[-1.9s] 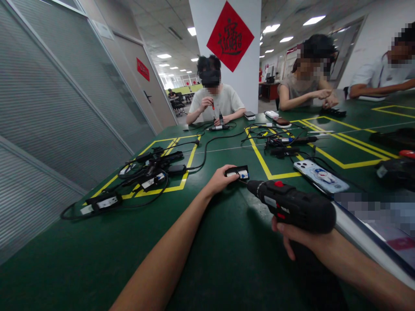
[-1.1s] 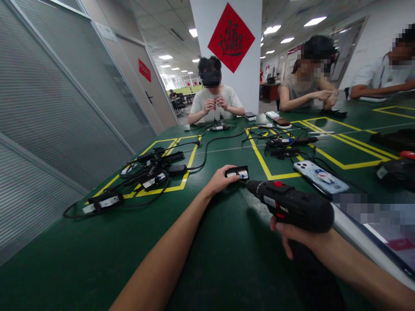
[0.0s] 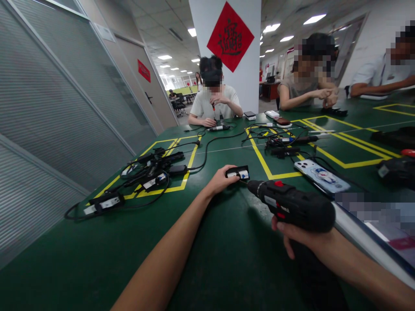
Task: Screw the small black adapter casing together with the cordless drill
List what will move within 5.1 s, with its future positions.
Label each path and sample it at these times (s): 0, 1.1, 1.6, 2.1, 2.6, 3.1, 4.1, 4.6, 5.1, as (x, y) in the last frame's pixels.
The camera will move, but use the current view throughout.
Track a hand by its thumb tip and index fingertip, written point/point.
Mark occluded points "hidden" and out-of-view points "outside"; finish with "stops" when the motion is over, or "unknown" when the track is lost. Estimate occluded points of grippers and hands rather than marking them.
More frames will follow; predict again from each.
black and red cordless drill: (294, 207) (294, 206) (296, 207) (281, 218) (270, 226) (278, 237) stops
left hand: (239, 178)/(238, 168) (239, 178)/(238, 168) (238, 179)/(238, 168) (239, 179)/(238, 168) (239, 179)/(238, 166) (243, 185)/(242, 169) (241, 182)/(243, 172) (184, 193)/(185, 183) (168, 206)/(173, 200)

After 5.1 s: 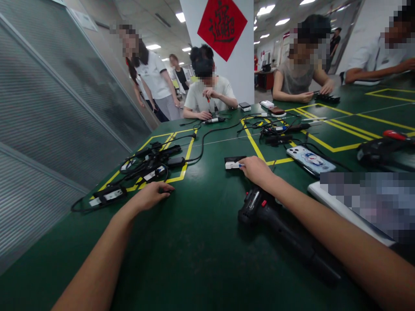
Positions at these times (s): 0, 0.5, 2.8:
left hand: (169, 196)/(173, 190) (147, 206)/(155, 193) (145, 211)/(132, 189)

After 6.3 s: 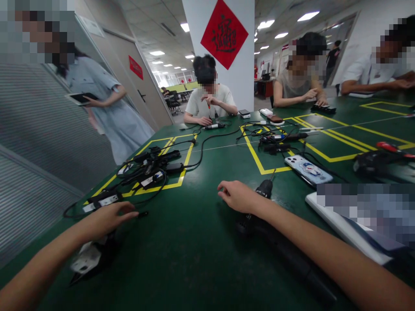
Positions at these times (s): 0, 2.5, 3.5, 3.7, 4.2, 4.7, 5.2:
small black adapter casing with white label: (92, 257) (92, 254) (117, 230) (166, 198) (220, 171) (228, 172) (228, 173)
left hand: (138, 214)/(136, 212) (83, 240)/(89, 238) (121, 227)/(111, 226) (167, 201)/(163, 195) (219, 175)/(221, 169) (231, 177)/(235, 171) (231, 176)/(236, 171)
right hand: (218, 196)/(218, 191) (220, 197)/(219, 191) (219, 196)/(219, 191) (221, 193)/(220, 188) (232, 172)/(230, 163) (233, 173)/(231, 169) (233, 174)/(232, 169)

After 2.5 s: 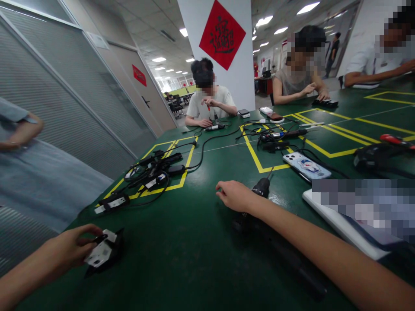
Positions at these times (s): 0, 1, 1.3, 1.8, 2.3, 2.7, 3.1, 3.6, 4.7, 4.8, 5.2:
small black adapter casing with white label: (104, 251) (125, 229) (167, 199) (218, 171) (225, 171) (225, 173) (226, 173) (226, 173) (226, 176) stops
left hand: (95, 238)/(101, 237) (127, 227)/(119, 225) (168, 202)/(165, 196) (217, 175)/(219, 169) (228, 176)/(232, 171) (228, 176)/(233, 171) (229, 178)/(234, 171) (229, 176)/(233, 170) (230, 178)/(229, 171) (230, 180)/(229, 172) (230, 183)/(230, 173)
right hand: (218, 196)/(217, 190) (217, 196)/(217, 190) (218, 193)/(218, 187) (228, 172)/(226, 163) (230, 173)/(229, 168) (231, 173)/(230, 169) (230, 173)/(230, 169) (231, 173)/(230, 169) (230, 178)/(229, 173) stops

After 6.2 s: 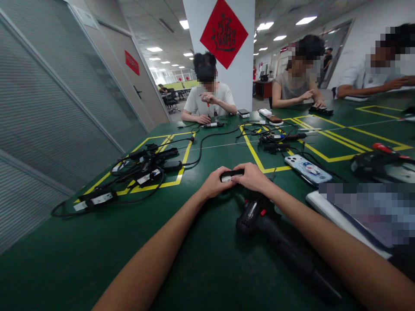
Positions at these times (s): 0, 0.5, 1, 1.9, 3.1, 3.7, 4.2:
black and red cordless drill: (268, 224) (263, 220) (281, 204) (296, 201) (292, 203) (271, 200) (279, 199)
right hand: (234, 176)/(233, 171) (266, 241)/(261, 199) (274, 217)/(279, 179) (279, 210)/(272, 211) (276, 214)/(271, 190) (253, 214)/(261, 230) (262, 214)/(270, 233)

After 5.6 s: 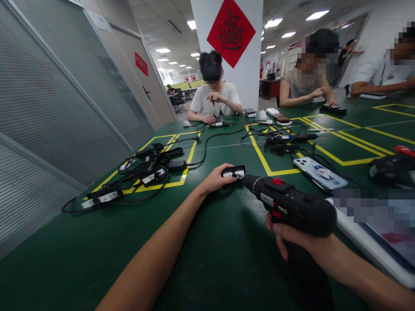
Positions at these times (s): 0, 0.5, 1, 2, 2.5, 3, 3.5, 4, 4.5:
right hand: (271, 222)/(267, 214) (272, 222)/(265, 200) (272, 221)/(270, 225) (271, 221)/(264, 209) (271, 222)/(269, 223) (270, 222)/(271, 228) (272, 221)/(270, 226) (272, 220)/(271, 227) (268, 224)/(269, 220)

